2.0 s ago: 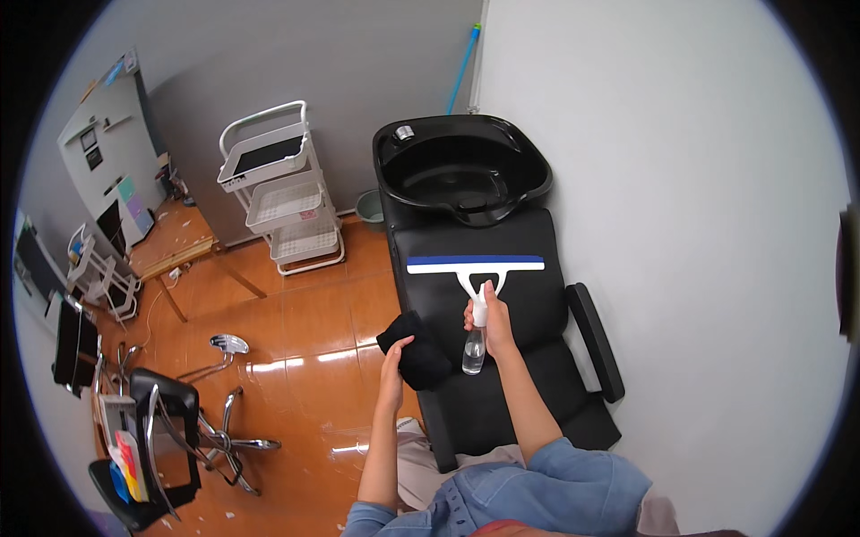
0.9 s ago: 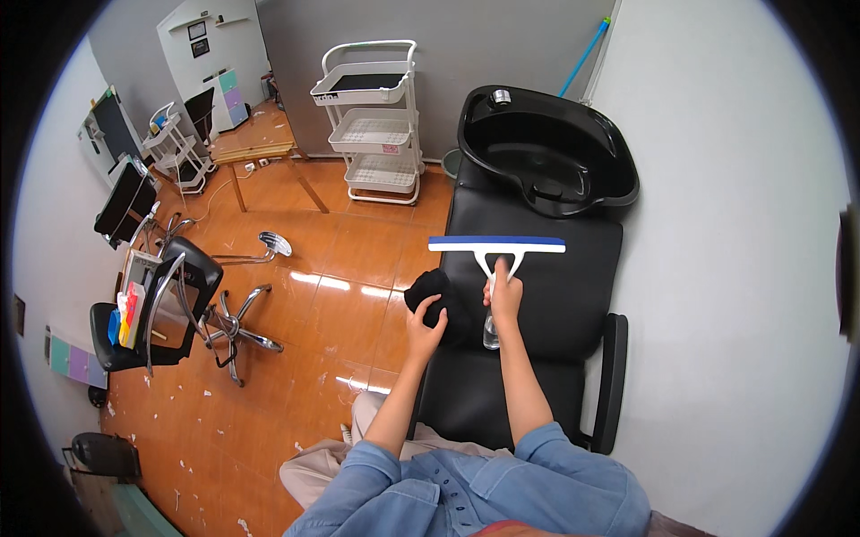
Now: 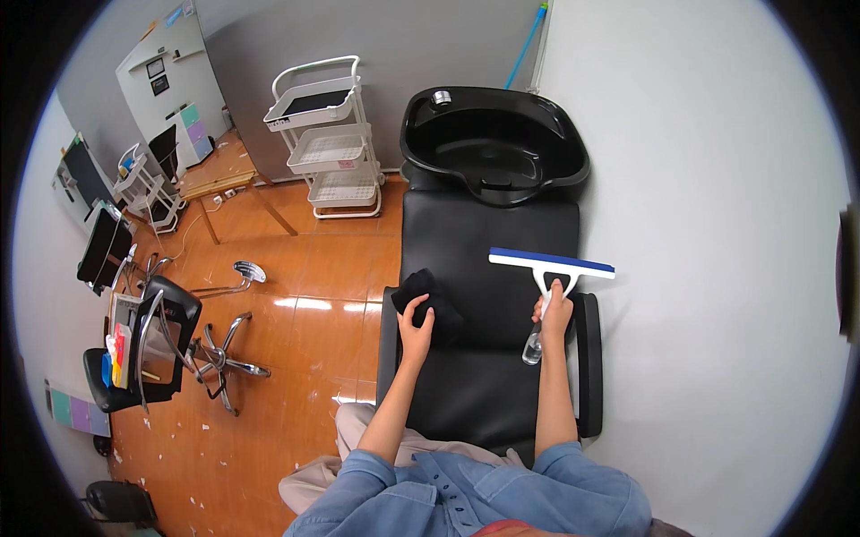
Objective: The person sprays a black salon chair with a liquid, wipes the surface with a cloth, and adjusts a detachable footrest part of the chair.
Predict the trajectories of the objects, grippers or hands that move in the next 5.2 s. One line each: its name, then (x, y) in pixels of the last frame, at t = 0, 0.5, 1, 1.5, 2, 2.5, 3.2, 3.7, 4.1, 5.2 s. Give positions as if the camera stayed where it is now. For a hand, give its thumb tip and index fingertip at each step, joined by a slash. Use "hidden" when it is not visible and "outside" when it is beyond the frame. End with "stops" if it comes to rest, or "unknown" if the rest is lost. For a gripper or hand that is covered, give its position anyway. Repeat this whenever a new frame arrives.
white and blue squeegee with clear spray bottle: (548, 297) (555, 299) (468, 303) (563, 307) (513, 293) (422, 255) (408, 233) (369, 231) (380, 233) (376, 234)
black cloth: (426, 303) (420, 301) (368, 303) (404, 298) (429, 307) (444, 311) (452, 280) (455, 223) (441, 207) (412, 203)
left hand: (432, 310)/(427, 297) (419, 304)/(417, 293) (361, 308)/(360, 296) (399, 303)/(400, 291) (433, 315)/(431, 300) (453, 319)/(441, 297) (436, 293)/(437, 275) (403, 256)/(399, 263) (409, 264)/(403, 271) (409, 262)/(402, 270)
right hand: (557, 278)/(541, 303) (564, 281)/(546, 310) (468, 286)/(462, 315) (572, 290)/(556, 313) (519, 275)/(507, 300) (411, 255)/(410, 266) (440, 282)/(460, 267) (440, 233)/(467, 203) (428, 218)/(437, 187) (403, 203)/(401, 198)

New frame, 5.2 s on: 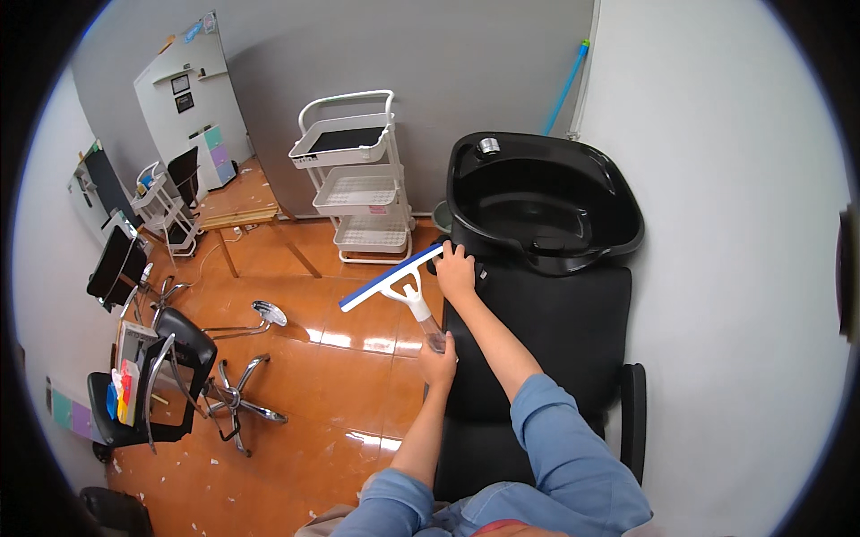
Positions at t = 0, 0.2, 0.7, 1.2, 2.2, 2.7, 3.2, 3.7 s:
white and blue squeegee with clear spray bottle: (414, 299) (411, 299) (410, 299) (409, 299) (409, 300) (413, 298) (430, 296) (482, 287)
black cloth: (453, 264) (447, 282) (554, 304) (448, 300) (565, 306) (500, 293) (601, 311) (605, 310)
left hand: (450, 333)/(442, 339) (447, 331)/(438, 338) (447, 332)/(439, 339) (447, 330)/(439, 335) (448, 331)/(439, 337) (449, 332)/(439, 337) (456, 337)/(445, 340) (510, 327)/(494, 321)
right hand: (444, 265)/(442, 259) (443, 295)/(436, 285) (555, 323)/(544, 304) (441, 315)/(430, 303) (552, 305)/(575, 286) (483, 305)/(492, 273) (586, 322)/(601, 292) (592, 321)/(606, 292)

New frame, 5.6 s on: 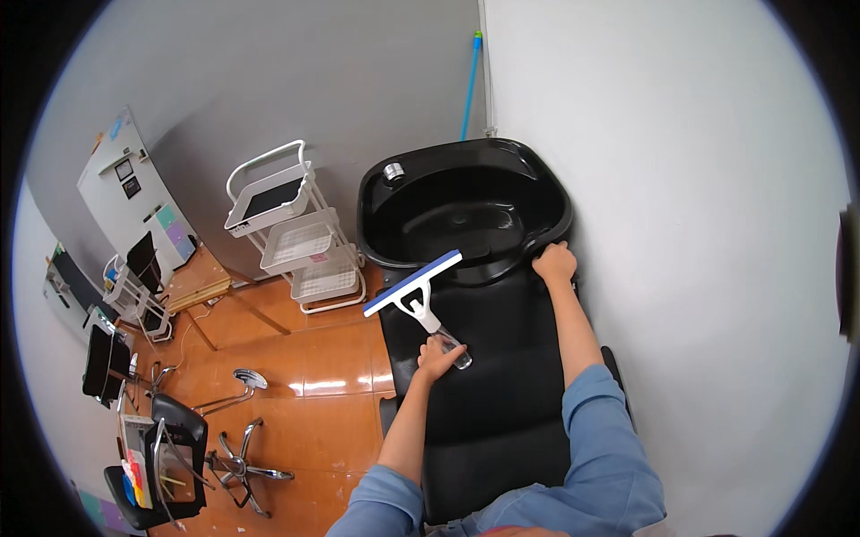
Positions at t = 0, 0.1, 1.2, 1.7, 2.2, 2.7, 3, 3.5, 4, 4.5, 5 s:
white and blue squeegee with clear spray bottle: (421, 310) (421, 311) (428, 313) (425, 315) (424, 314) (420, 313) (420, 314) (391, 318) (381, 339) (380, 340) (373, 356)
black cloth: (551, 255) (550, 255) (579, 254) (523, 297) (516, 301) (532, 299) (556, 286) (545, 304) (423, 332) (437, 327) (466, 373)
left hand: (465, 350)/(448, 343) (465, 350)/(448, 344) (468, 350)/(449, 343) (467, 351)/(445, 344) (467, 350)/(444, 342) (465, 350)/(442, 342) (466, 350)/(443, 343) (424, 366)/(422, 364) (413, 378)/(404, 378) (413, 377)/(402, 371) (418, 393)/(411, 386)
right hand: (537, 260)/(549, 254) (536, 260)/(548, 255) (560, 253)/(571, 257) (511, 292)/(519, 272) (497, 307)/(516, 281) (516, 304)/(519, 275) (545, 293)/(556, 264) (530, 311)/(547, 281) (412, 343)/(409, 309) (427, 340)/(412, 310) (456, 383)/(461, 351)

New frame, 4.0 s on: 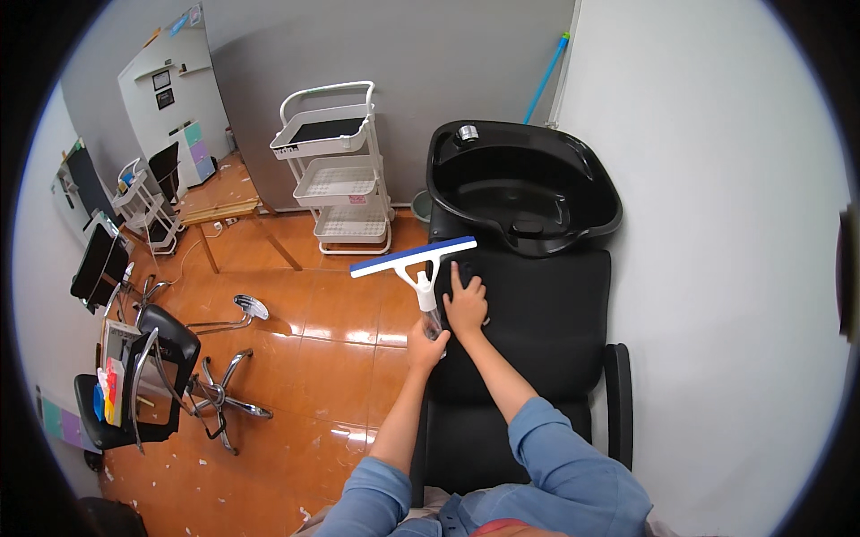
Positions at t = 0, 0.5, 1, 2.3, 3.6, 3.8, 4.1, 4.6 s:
white and blue squeegee with clear spray bottle: (423, 286) (422, 287) (415, 300) (591, 389) (507, 390) (487, 388) (523, 388) (586, 384)
black cloth: (465, 289) (480, 287) (502, 336) (481, 418) (401, 422) (396, 423) (407, 420) (477, 413)
left hand: (446, 331)/(436, 329) (447, 330)/(435, 323) (451, 346)/(444, 338) (471, 421)/(484, 403) (368, 429)/(394, 409) (363, 429)/(389, 409) (376, 426)/(402, 407) (456, 410)/(475, 395)
right hand: (450, 297)/(458, 263) (466, 298)/(463, 265) (490, 344)/(502, 314) (603, 372)/(581, 391) (512, 370)/(501, 400) (492, 369)/(482, 396) (533, 369)/(519, 395) (601, 365)/(575, 388)

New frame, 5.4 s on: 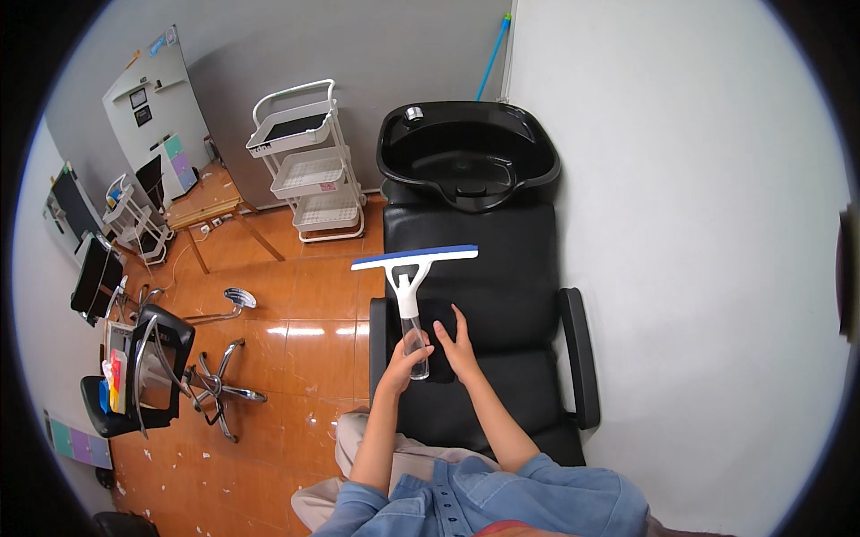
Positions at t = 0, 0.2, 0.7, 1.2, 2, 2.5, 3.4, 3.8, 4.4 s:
white and blue squeegee with clear spray bottle: (406, 289) (404, 274) (369, 269) (371, 272) (372, 273) (370, 273) stops
black cloth: (439, 336) (462, 312) (479, 274) (419, 290) (426, 281) (409, 291) (437, 295) (521, 272) (554, 241)
left hand: (431, 346)/(428, 337) (410, 317)/(410, 317) (391, 298)/(393, 306) (399, 304)/(390, 307) (400, 307)/(391, 306) (400, 306)/(390, 304) (399, 305)/(390, 307) (397, 305)/(387, 307) (390, 307)/(381, 308)
right hand: (434, 326)/(453, 305) (450, 306)/(473, 288) (466, 279)/(489, 257) (414, 303)/(401, 276) (422, 288)/(404, 273) (408, 303)/(392, 289) (436, 308)/(418, 294) (519, 291)/(518, 267) (545, 249)/(561, 235)

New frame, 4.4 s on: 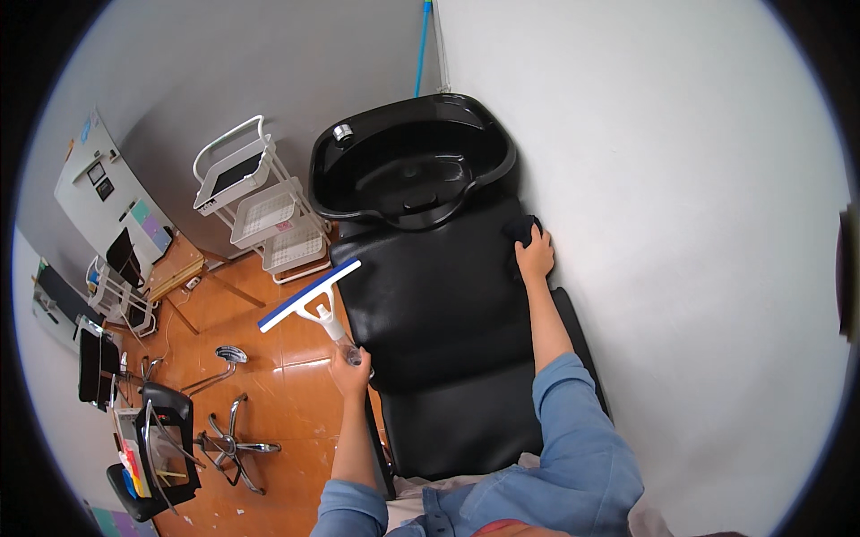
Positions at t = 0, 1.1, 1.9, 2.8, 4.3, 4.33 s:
white and blue squeegee with clear spray bottle: (327, 318) (330, 319) (333, 318) (347, 323) (543, 382) (543, 382)
black cloth: (527, 235) (518, 253) (372, 319) (506, 304) (405, 433) (404, 433)
left hand: (362, 351)/(353, 353) (367, 351)/(357, 353) (369, 347)/(362, 347) (381, 357)/(373, 360) (419, 440)/(421, 425) (418, 440)/(419, 425)
right hand: (517, 246)/(533, 227) (511, 270)/(522, 243) (363, 329)/(352, 307) (500, 321)/(499, 296) (551, 360)/(538, 385) (551, 361)/(538, 385)

